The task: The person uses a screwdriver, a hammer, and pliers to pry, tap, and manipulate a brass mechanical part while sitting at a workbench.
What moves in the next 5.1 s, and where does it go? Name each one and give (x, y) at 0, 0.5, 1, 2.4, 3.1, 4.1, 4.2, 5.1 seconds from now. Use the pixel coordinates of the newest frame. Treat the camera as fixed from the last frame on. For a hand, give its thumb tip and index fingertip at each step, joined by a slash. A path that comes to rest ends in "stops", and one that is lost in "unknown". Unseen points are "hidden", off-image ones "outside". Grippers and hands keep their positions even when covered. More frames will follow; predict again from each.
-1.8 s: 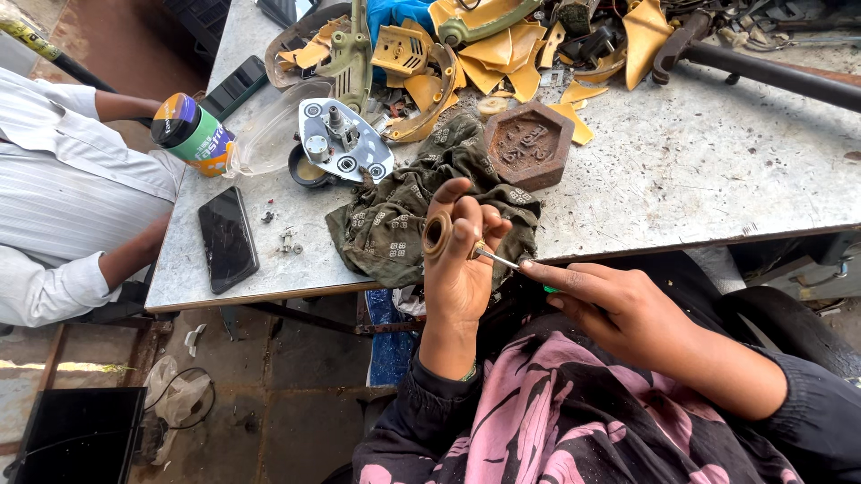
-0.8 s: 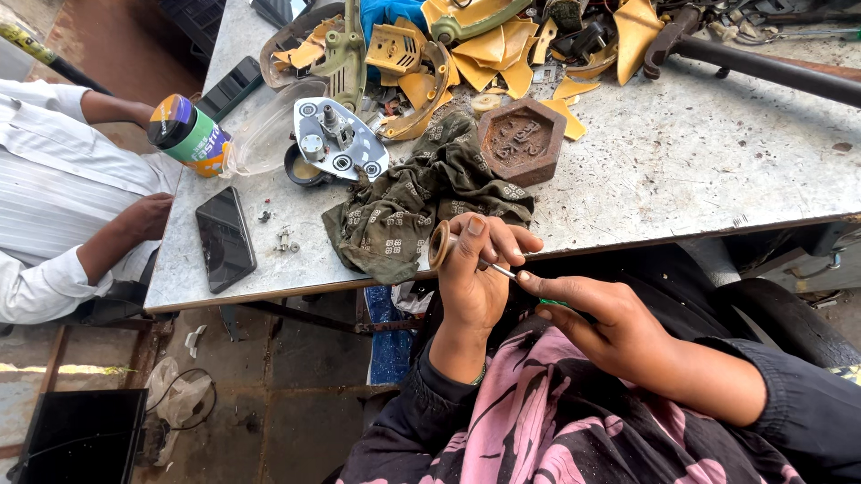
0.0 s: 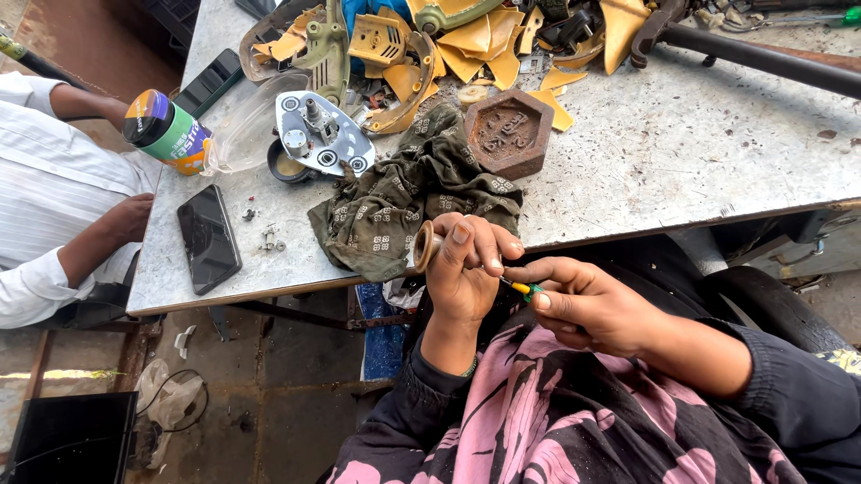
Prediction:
brass flanged cylindrical part: (437, 251) (439, 263) (443, 248) (447, 240) (463, 231) (460, 224) (458, 224) (474, 205)
green screwdriver with yellow collar: (523, 289) (527, 297) (521, 277) (514, 296) (523, 265) (518, 274) (519, 269) (539, 242)
left hand: (462, 226)/(470, 256) (472, 235)/(478, 265) (461, 229)/(477, 212) (477, 229)/(500, 222) (429, 215)/(492, 177) (421, 201)/(452, 224) (423, 199)/(451, 215) (454, 203)/(491, 167)
right hand: (541, 299)/(512, 281) (533, 316)/(514, 276) (521, 303)/(501, 262) (536, 298)/(492, 275) (529, 286)/(522, 251) (525, 286)/(520, 275) (526, 281)/(523, 269) (538, 268)/(542, 235)

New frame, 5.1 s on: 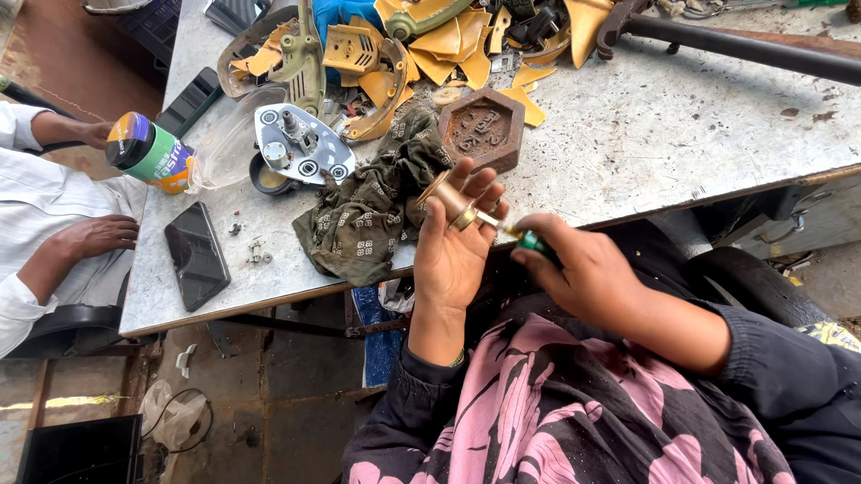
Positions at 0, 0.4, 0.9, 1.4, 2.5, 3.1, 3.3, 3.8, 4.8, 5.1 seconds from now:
brass flanged cylindrical part: (451, 203) (432, 228) (429, 241) (433, 243) (531, 163) (442, 260) (423, 281) (441, 259) (453, 240) (441, 254)
green screwdriver with yellow collar: (518, 235) (503, 246) (511, 259) (511, 245) (554, 209) (522, 244) (512, 267) (530, 288) (508, 284) (540, 208)
left hand: (430, 203)/(466, 165) (417, 209)/(438, 205) (424, 220)/(446, 262) (467, 240)/(468, 221) (603, 157)/(567, 140) (476, 273)/(431, 204) (461, 268)/(467, 255) (485, 241)/(477, 272) (426, 215)/(455, 234) (413, 238)/(441, 249)
right hand: (519, 260)/(521, 227) (512, 272)/(498, 232) (521, 280)/(506, 248) (520, 266)/(509, 237) (537, 211)/(525, 191) (519, 259)/(500, 225) (506, 286)/(495, 253) (513, 296)/(533, 310) (500, 278)/(511, 308) (538, 210)/(531, 246)

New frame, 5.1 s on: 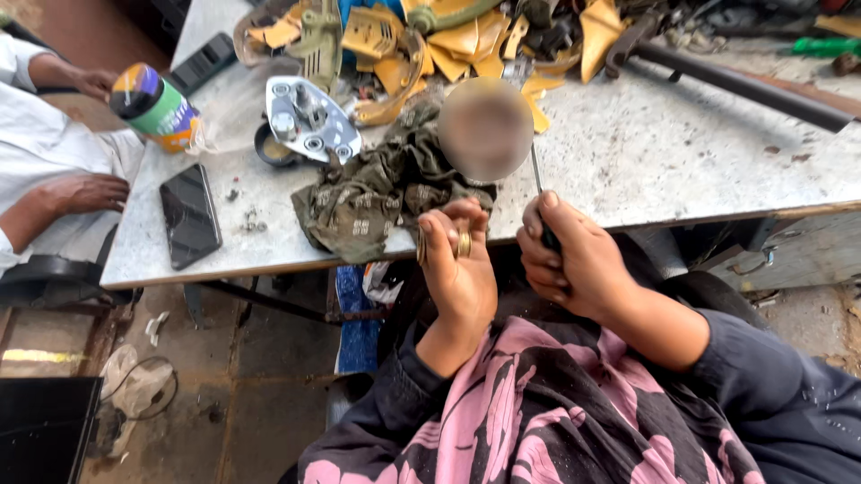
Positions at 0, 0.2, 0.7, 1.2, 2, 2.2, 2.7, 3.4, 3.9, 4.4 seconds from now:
brass flanged cylindrical part: (444, 242) (432, 214) (435, 197) (507, 210) (522, 221) (529, 236) (536, 229) (465, 160) (481, 148) (488, 146)
green screwdriver with yellow collar: (545, 212) (566, 205) (638, 121) (653, 127) stops
claw hammer with dark handle: (718, 78) (718, 78) (718, 78) (718, 78) (718, 78) (718, 78) (725, 73) (733, 67) (737, 68) (626, 191)
left hand: (420, 221)/(445, 237) (398, 199)/(424, 209) (415, 191)/(431, 174) (488, 207)/(515, 189) (537, 231)/(525, 191) (542, 243)/(536, 203) (557, 252)/(539, 209) (474, 171)/(452, 148) (488, 164)/(473, 138) (488, 163)/(478, 119)
right hand: (545, 212)/(533, 247) (557, 209)/(544, 217) (616, 144)/(626, 120) (520, 246)/(537, 208) (538, 245)/(552, 214) (542, 256)/(550, 222) (558, 239)/(566, 213) (748, 80)/(779, 50) (722, 87)/(741, 51) (631, 223)/(622, 155)

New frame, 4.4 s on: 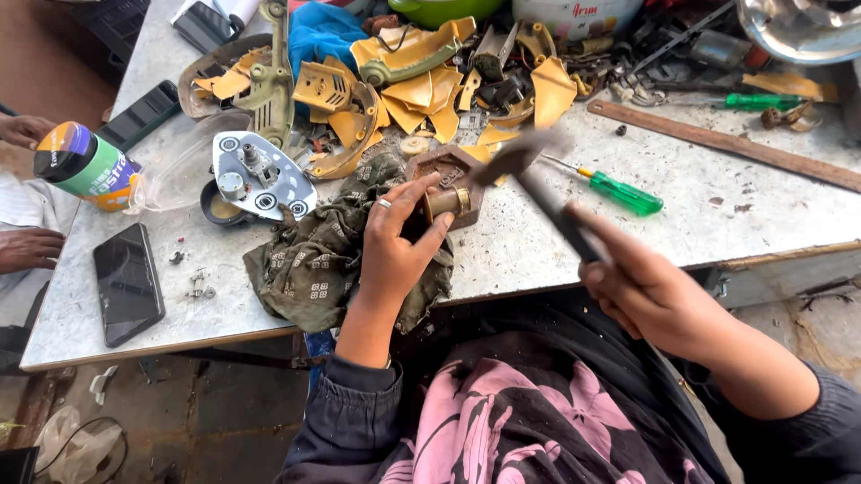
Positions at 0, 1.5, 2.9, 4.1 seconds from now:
brass flanged cylindrical part: (445, 203) (440, 208) (441, 218) (436, 220)
claw hammer with dark handle: (581, 245) (576, 221) (573, 236) (582, 217)
left hand: (446, 218)/(434, 178) (443, 222)/(425, 186) (450, 241)/(429, 210) (445, 241)/(428, 214)
right hand: (588, 276)/(574, 207) (575, 250)/(567, 184) (574, 280)/(571, 213) (574, 267)/(573, 204)

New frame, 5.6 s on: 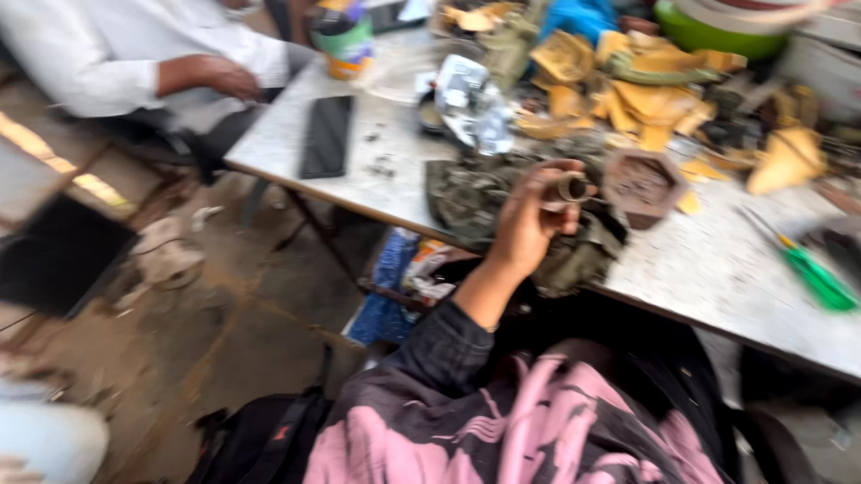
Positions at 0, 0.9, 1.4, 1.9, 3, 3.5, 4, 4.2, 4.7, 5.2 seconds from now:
brass flanged cylindrical part: (565, 191) (662, 318) (654, 298) (613, 275) (589, 262) (579, 254) (578, 259) (581, 256) (579, 255) (587, 260)
all-green-handled thin screwdriver: outside outside outside outside outside outside outside outside outside (685, 289)
left hand: (546, 174)/(576, 169) (699, 355)/(713, 276) (683, 328)/(702, 265) (652, 283)/(642, 255) (623, 271)/(612, 257) (611, 262)/(601, 251) (611, 261)/(595, 255) (612, 258)/(595, 251) (617, 262)/(589, 250) (624, 263)/(592, 254)
right hand: (760, 267)/(788, 220) (648, 340)/(673, 291) (648, 329)/(677, 270) (655, 323)/(667, 269) (663, 325)/(666, 277) (774, 298)/(787, 275) outside outside outside (689, 329)/(653, 273)

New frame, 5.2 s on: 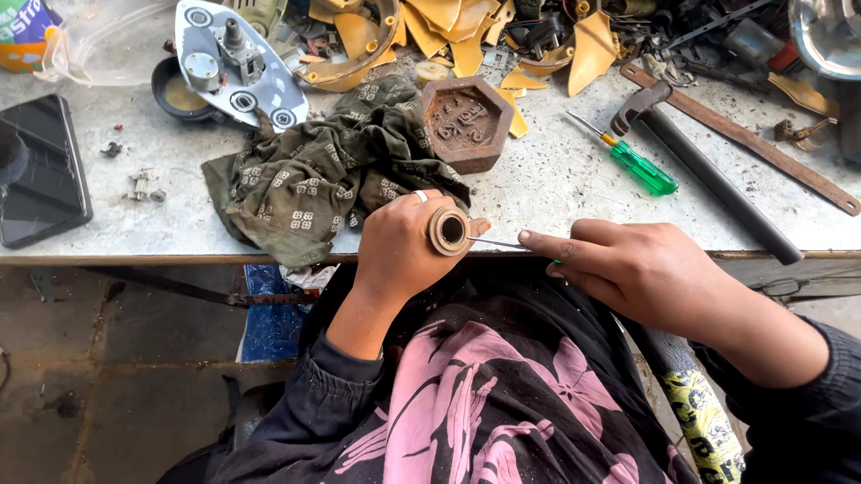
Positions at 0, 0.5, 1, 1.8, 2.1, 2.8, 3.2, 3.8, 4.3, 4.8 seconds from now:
brass flanged cylindrical part: (449, 231) (448, 230) (443, 231) (439, 233) (437, 230) (439, 229) (442, 225) (411, 212) (443, 238) (446, 235)
all-green-handled thin screwdriver: (554, 251) (548, 244) (535, 249) (532, 243) (527, 251) (524, 245) (535, 242) (545, 269) (519, 268) (538, 274)
left hand: (489, 225)/(453, 222) (484, 225)/(452, 222) (473, 222)/(447, 227) (470, 227)/(443, 232) (467, 216)/(441, 227) (460, 212)/(441, 224) (462, 217)/(450, 211) (459, 215)/(433, 217) (481, 229)/(452, 235) (472, 213)/(447, 229)
right hand: (566, 280)/(519, 233) (581, 271)/(510, 245) (568, 279)/(495, 247) (572, 270)/(489, 242) (533, 277)/(492, 240) (542, 271)/(487, 238) (577, 267)/(502, 235) (541, 282)/(522, 240) (533, 294)/(496, 262) (535, 310)/(498, 264)

